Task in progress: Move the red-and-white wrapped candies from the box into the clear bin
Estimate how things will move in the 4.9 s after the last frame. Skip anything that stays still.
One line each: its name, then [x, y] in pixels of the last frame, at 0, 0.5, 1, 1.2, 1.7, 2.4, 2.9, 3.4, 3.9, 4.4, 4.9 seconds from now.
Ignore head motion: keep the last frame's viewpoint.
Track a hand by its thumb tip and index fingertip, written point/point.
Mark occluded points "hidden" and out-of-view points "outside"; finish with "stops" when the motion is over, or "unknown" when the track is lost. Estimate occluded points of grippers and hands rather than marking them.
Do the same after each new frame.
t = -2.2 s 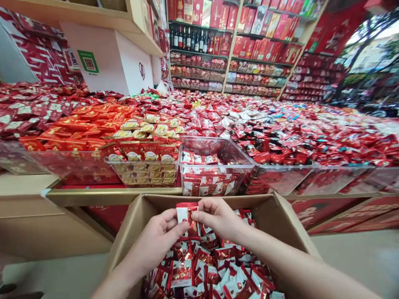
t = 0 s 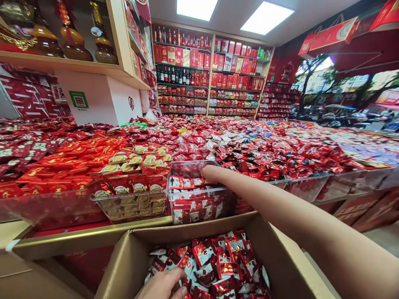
red-and-white wrapped candy: hidden hidden [204, 280] [205, 276] [199, 264] [182, 185] [178, 186] hidden hidden hidden hidden
right hand: [209, 181]/[207, 182] [203, 215]/[198, 214] [208, 278]/[203, 265] [206, 264]/[209, 275] [203, 271]/[205, 264] [182, 187]/[184, 185] [181, 194]/[181, 189] [183, 185]/[182, 182] [204, 271]/[198, 272] [205, 268]/[209, 269] [208, 256]/[199, 252]

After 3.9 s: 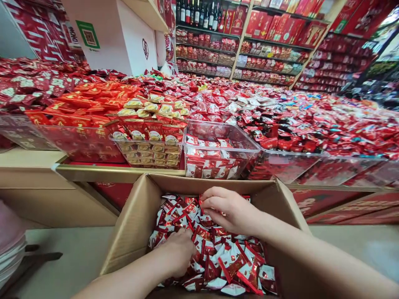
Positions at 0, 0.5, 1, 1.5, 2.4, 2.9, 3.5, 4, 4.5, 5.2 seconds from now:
red-and-white wrapped candy: hidden [206, 212] [202, 209] [201, 207] [198, 209] [198, 206] hidden hidden hidden hidden
red-and-white wrapped candy: hidden hidden hidden hidden hidden hidden hidden hidden [210, 195] [205, 187]
left hand: [190, 258]/[192, 260] [199, 208]/[200, 214] [199, 201]/[201, 198] [205, 209]/[200, 192] [200, 204]/[192, 192] [197, 201]/[191, 187] [176, 263]/[188, 250] [196, 209]/[194, 205] [209, 191]/[207, 193] [206, 185]/[202, 175]
right hand: [209, 212]/[204, 212] [210, 211]/[212, 213] [215, 202]/[206, 198] [210, 203]/[208, 195] [201, 235]/[203, 212] [207, 223]/[205, 220] [235, 218]/[231, 220] [223, 226]/[223, 219] [212, 203]/[215, 198] [212, 209]/[208, 187]

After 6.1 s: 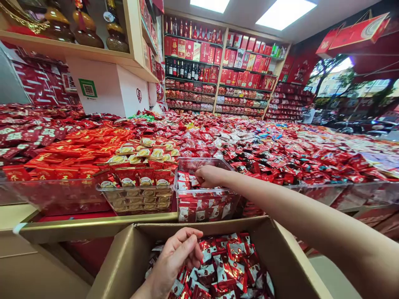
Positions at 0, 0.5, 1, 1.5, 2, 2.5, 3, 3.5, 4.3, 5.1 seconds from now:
red-and-white wrapped candy: hidden hidden hidden hidden [210, 267] [222, 262] [220, 257] [220, 255] [206, 165] [209, 181]
left hand: [197, 235]/[202, 237] [207, 245]/[210, 245] unknown
right hand: [204, 184]/[202, 185] [205, 184]/[197, 186] [205, 170]/[199, 172] [235, 253]/[226, 252] [227, 267]/[222, 260] [230, 245]/[231, 259] [234, 231]/[224, 232] [229, 247]/[227, 240] [218, 173]/[216, 174] [213, 186]/[211, 186]

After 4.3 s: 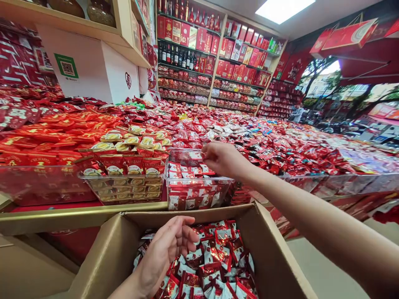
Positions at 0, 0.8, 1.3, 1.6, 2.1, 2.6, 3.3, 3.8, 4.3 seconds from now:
red-and-white wrapped candy: [196, 155] [199, 172] hidden hidden hidden hidden hidden hidden hidden
red-and-white wrapped candy: hidden hidden hidden hidden hidden [187, 220] [190, 223] [200, 163] [204, 170]
left hand: [181, 220]/[194, 222] [196, 230]/[202, 238] outside/[172, 290] [174, 293]/[170, 289] [175, 277]/[171, 273] [181, 218]/[176, 218] [185, 221]/[173, 201] [171, 218]/[171, 202] [178, 226]/[181, 217]
right hand: [208, 163]/[207, 164] [203, 177]/[201, 177] [205, 174]/[204, 174] [203, 171]/[202, 172] [202, 172]/[201, 173] [206, 181]/[202, 181] [198, 211]/[197, 215] [206, 171]/[203, 169] [213, 178]/[209, 178]

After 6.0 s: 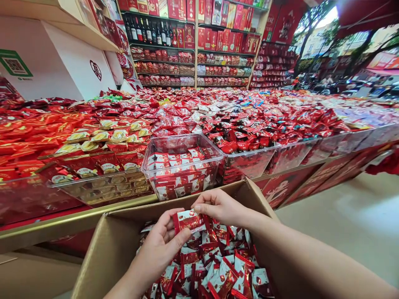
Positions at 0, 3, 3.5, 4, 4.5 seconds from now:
right hand: [194, 210]/[195, 214] [184, 155]/[178, 154] [179, 145]/[178, 146] [193, 215]/[188, 202] [194, 202]/[198, 215]

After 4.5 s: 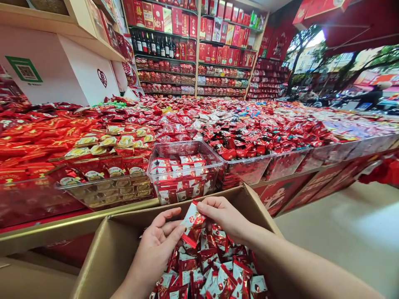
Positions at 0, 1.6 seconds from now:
left hand: [188, 226]/[181, 209] [192, 255]/[191, 256]
right hand: [198, 205]/[201, 218] [206, 264]/[193, 239]

